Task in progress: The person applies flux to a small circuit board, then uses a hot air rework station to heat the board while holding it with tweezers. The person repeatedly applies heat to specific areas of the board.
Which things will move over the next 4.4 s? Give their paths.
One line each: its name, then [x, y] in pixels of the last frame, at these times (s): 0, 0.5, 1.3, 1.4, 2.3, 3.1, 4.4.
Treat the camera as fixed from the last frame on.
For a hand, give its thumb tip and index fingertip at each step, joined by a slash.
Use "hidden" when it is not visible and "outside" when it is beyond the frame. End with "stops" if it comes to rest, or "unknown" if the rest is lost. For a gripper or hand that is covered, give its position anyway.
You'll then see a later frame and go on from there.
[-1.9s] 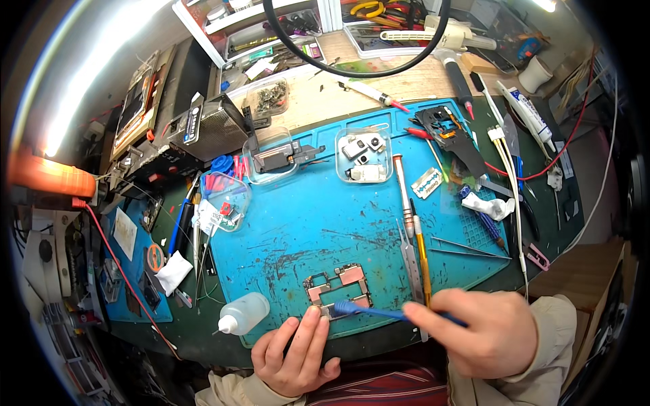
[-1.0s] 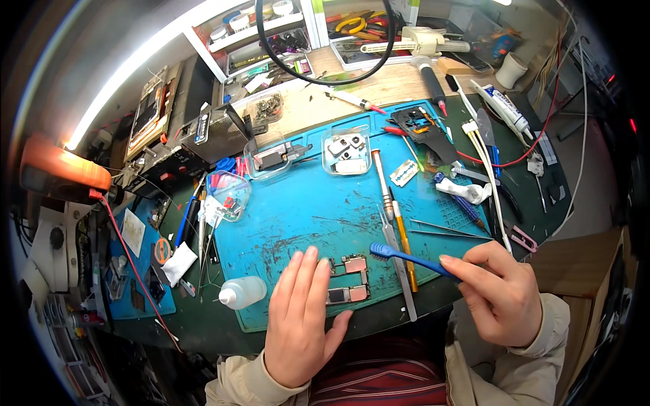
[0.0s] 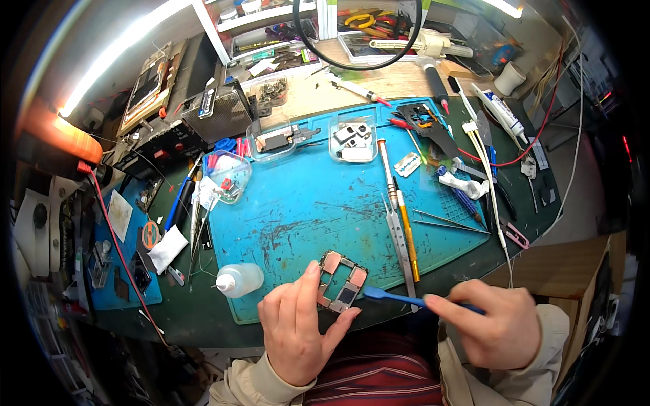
small phone circuit board: [340, 282] [341, 282] [342, 281] [343, 282] [340, 284] [328, 271] [331, 273]
blue toothbrush: [418, 302] [417, 301] [420, 308] [401, 311] [404, 308] [442, 185] [445, 187]
right hand: [456, 324]/[429, 299] [461, 322]/[433, 300] [457, 330]/[428, 307] [446, 332]/[417, 309] [445, 324]/[417, 308] [473, 231]/[471, 207] [476, 234]/[474, 207]

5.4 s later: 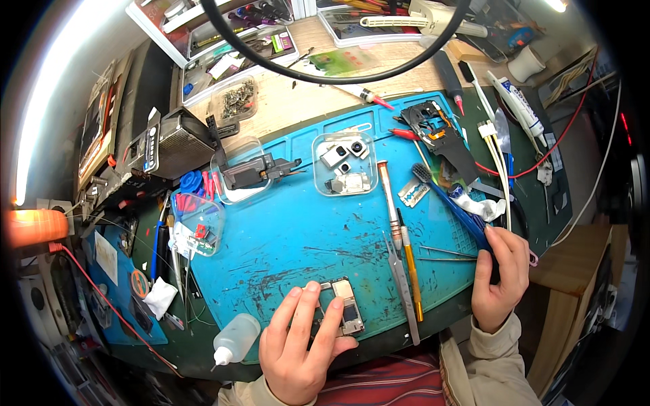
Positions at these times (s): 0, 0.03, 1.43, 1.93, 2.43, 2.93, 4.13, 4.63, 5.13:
small phone circuit board: [338, 308] [338, 307] [334, 310] [330, 311] [328, 311] [328, 309] [346, 325] stops
left hand: [360, 340]/[333, 303] [361, 340]/[334, 303] [357, 341]/[329, 305] [351, 346]/[319, 305] [351, 346]/[319, 304] [352, 343]/[322, 321] [335, 359]/[340, 346] [341, 356]/[341, 344] [341, 355]/[339, 344]
right hand: [486, 254]/[489, 230] [486, 254]/[489, 230] [482, 256]/[486, 233] [481, 256]/[485, 233] [481, 255]/[485, 232] [468, 302]/[471, 295] [395, 337]/[374, 330] stops

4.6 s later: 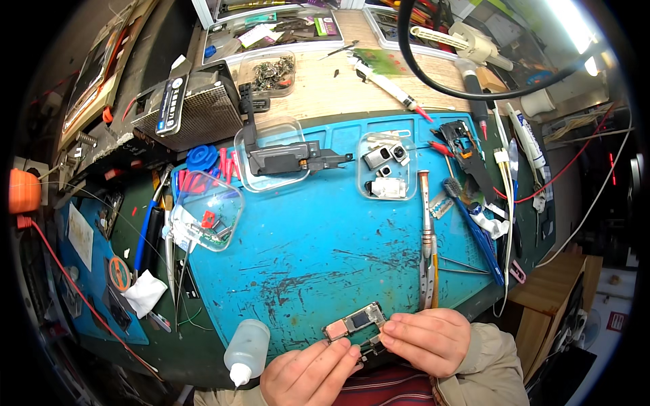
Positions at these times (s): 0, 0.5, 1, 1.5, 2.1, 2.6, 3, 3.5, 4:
small phone circuit board: [357, 330] [355, 330] [354, 331] [352, 333] [353, 333] [352, 333] [348, 323] [346, 316] [353, 323]
gold-handled craft knife: [436, 283] [436, 283] [436, 283] [436, 283] [436, 283] [436, 283] [436, 283] [436, 283] [438, 263]
left hand: [347, 362]/[353, 351] [347, 361]/[351, 351] [342, 361]/[346, 351] [342, 359]/[347, 350] [341, 359]/[346, 350] [340, 359]/[345, 350] [333, 352]/[345, 345] [330, 347]/[341, 341] [344, 357]/[356, 351]
right hand: [402, 342]/[386, 334] [400, 343]/[385, 334] [399, 345]/[384, 335] [395, 346]/[382, 337] [393, 345]/[382, 335] [390, 346]/[381, 335] [396, 344]/[383, 332] [396, 330]/[407, 318] [423, 295]/[431, 271]

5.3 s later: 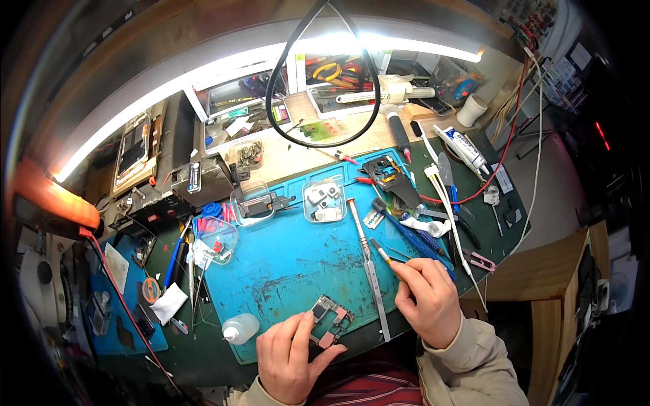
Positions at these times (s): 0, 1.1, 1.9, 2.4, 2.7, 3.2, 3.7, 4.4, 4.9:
small phone circuit board: [328, 322] [316, 311] stops
gold-handled craft knife: [391, 264] [411, 275] [419, 292] [419, 296] [422, 296] [419, 295] [420, 296] [417, 300] [422, 301]
translucent plastic squeeze bottle: [241, 329] [241, 329] [241, 329] [241, 329] [241, 329] [241, 329] [241, 329] [220, 303] [220, 284]
left hand: [338, 348]/[309, 318] [306, 329]/[295, 309] [310, 335]/[316, 325] [308, 338]/[320, 325] [313, 338]/[324, 324] [321, 347]/[328, 339] [316, 352]/[318, 341] [235, 307]/[181, 265] [253, 328]/[213, 304]
right hand: [406, 285]/[397, 265] [418, 291]/[401, 277] [410, 293]/[410, 274] [396, 302]/[404, 280] [397, 305]/[398, 279] [400, 299]/[400, 278] [403, 294]/[402, 278] [400, 294]/[398, 277] [406, 296]/[408, 273]

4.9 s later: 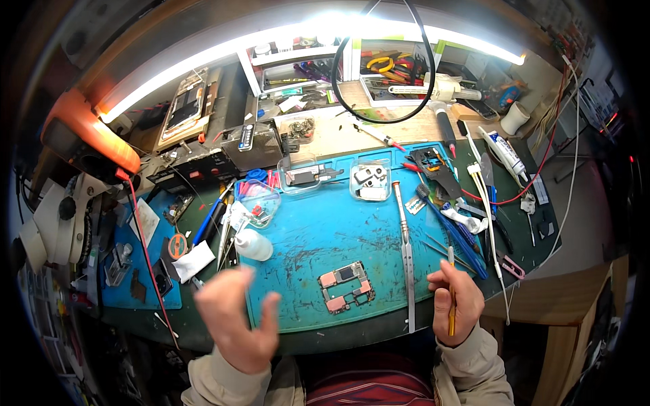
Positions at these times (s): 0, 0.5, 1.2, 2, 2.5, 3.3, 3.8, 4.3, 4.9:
small phone circuit board: [346, 287] [350, 289] [350, 287] [357, 297] [341, 287] [340, 289] [340, 291] [337, 295] [335, 295]
gold-handled craft knife: [452, 294] [447, 297] [443, 291] [440, 291] [451, 283] [417, 255] [425, 259] stops
long metal tweezers: [409, 282] [409, 282] [409, 282] [409, 282] [409, 282] [406, 267] [405, 295] [402, 330] [398, 333]
left hand: [276, 297]/[242, 262] [343, 324]/[334, 283] [337, 315]/[345, 282] [340, 325]/[346, 295] [320, 310]/[326, 276] [332, 323]/[336, 278] [333, 321]/[335, 282] [327, 327]/[331, 288] [329, 327]/[328, 290]
right hand: [436, 288]/[442, 264] [433, 300]/[443, 271] [430, 300]/[434, 277] [428, 296]/[432, 276] [445, 283]/[443, 262] [408, 300]/[398, 267] [415, 318]/[386, 303] [373, 339]/[375, 305] [373, 333]/[370, 305]

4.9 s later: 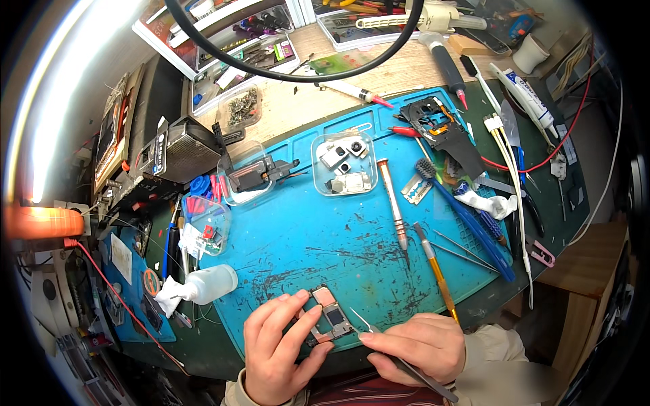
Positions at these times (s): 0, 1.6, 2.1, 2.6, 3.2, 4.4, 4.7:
small phone circuit board: [324, 315] [324, 314] [322, 313] [322, 313] [322, 311] [349, 288] [382, 301]
gold-handled craft knife: [439, 277] [439, 277] [439, 277] [439, 277] [439, 277] [495, 190] [513, 255]
long metal tweezers: [401, 360] [399, 361] [419, 366] [417, 371] [410, 326] [445, 235] hidden
left hand: [326, 344]/[315, 310] [339, 354]/[324, 325] [334, 371]/[326, 362] [337, 372]/[337, 371] [316, 338]/[286, 313] [344, 316]/[336, 282] [361, 341]/[353, 333]
right hand: [374, 355]/[364, 335] [371, 371]/[361, 344] [398, 375]/[383, 355] [398, 383]/[379, 367] [384, 341]/[392, 321] [494, 198]/[499, 195] [386, 304]/[380, 270]

